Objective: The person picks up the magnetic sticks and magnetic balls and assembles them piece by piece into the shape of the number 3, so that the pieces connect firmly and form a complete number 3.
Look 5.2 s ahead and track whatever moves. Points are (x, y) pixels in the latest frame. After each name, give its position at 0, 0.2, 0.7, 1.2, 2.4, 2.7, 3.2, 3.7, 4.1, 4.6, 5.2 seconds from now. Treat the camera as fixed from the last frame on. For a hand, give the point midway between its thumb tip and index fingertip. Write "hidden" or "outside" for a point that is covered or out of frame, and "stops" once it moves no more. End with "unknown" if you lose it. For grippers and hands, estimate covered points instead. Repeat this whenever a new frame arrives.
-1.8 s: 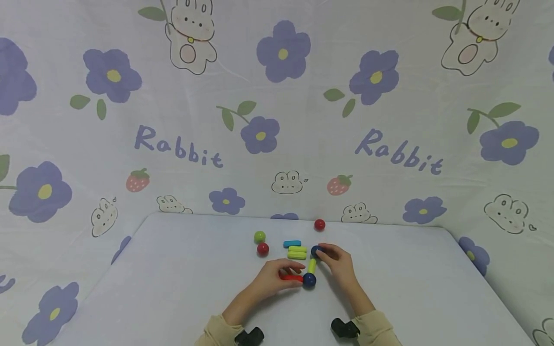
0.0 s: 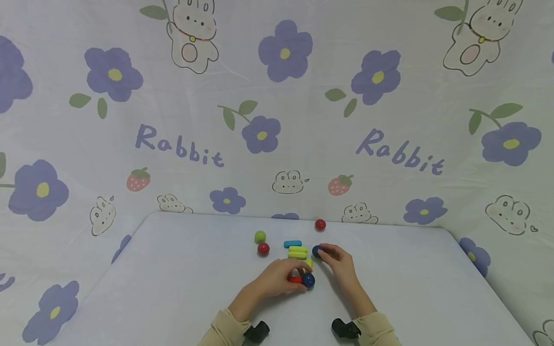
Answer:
left hand: (311, 270) (311, 269) (311, 270) (311, 270) (310, 265) (299, 250) (296, 250) (296, 251) (296, 252) (291, 252) (300, 258)

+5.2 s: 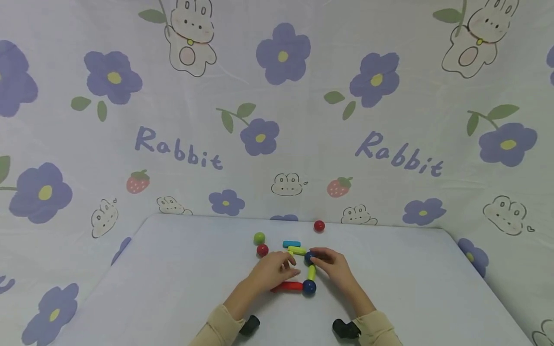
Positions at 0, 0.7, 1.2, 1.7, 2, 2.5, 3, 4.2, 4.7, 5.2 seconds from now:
left hand: (299, 260) (311, 267) (313, 267) (312, 265) (303, 270) (295, 278) (312, 271) (313, 277) stops
right hand: (313, 246) (313, 246) (315, 246) (315, 245) (315, 246) (312, 249) (313, 250) (316, 232) (303, 239) (300, 241)

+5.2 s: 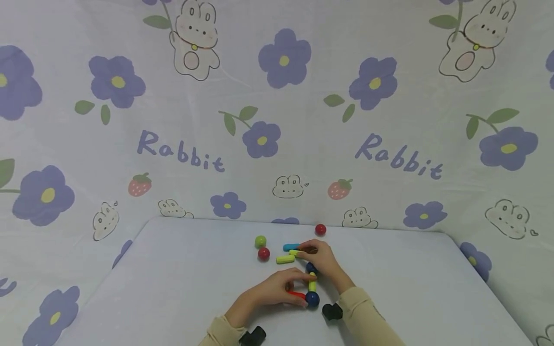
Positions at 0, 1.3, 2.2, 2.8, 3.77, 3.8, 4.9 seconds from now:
yellow magnetic stick: (297, 253) (307, 249) (314, 250) stops
right hand: (302, 243) (310, 241) (317, 239) (317, 240) (315, 241) (315, 241) (323, 228)

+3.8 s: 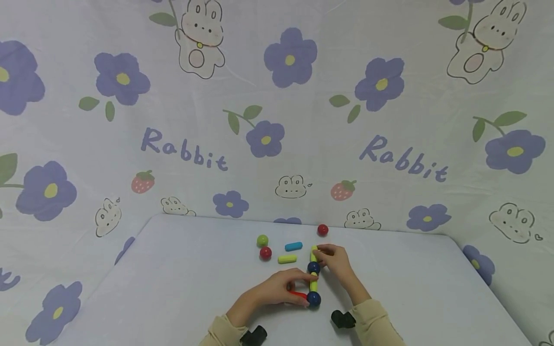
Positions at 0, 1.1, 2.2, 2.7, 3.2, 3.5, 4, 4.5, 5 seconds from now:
red magnetic ball: (323, 230) (323, 230) (322, 230) (319, 235) (319, 236) (317, 236) (317, 237) (315, 239) (314, 241)
right hand: (317, 242) (326, 230) (325, 227) (321, 230) (321, 230) (319, 230) stops

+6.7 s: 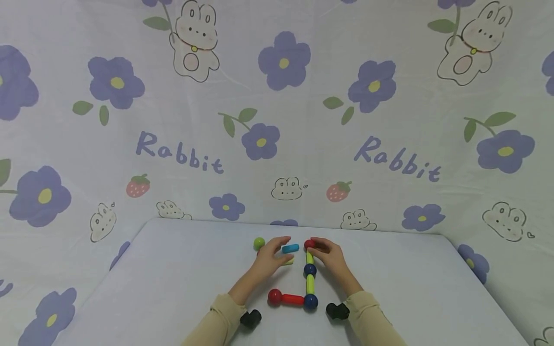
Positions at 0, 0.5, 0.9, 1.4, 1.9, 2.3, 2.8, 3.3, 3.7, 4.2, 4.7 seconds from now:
left hand: (295, 239) (296, 236) (296, 237) (292, 238) (293, 241) (294, 241) (295, 241) (296, 241) (296, 241) (298, 235) (284, 234)

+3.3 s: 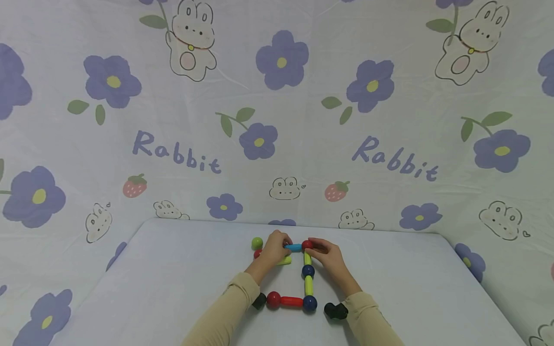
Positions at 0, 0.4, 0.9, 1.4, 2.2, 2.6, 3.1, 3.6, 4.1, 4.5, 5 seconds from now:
red magnetic ball: (256, 255) (256, 255) (256, 255) (258, 254) (260, 254) (261, 254) (264, 254) (270, 253) (275, 251) (277, 249) (279, 247)
left hand: (295, 241) (294, 241) (296, 235) (282, 234) (270, 248) (268, 248) (272, 247) (277, 245) (282, 243) stops

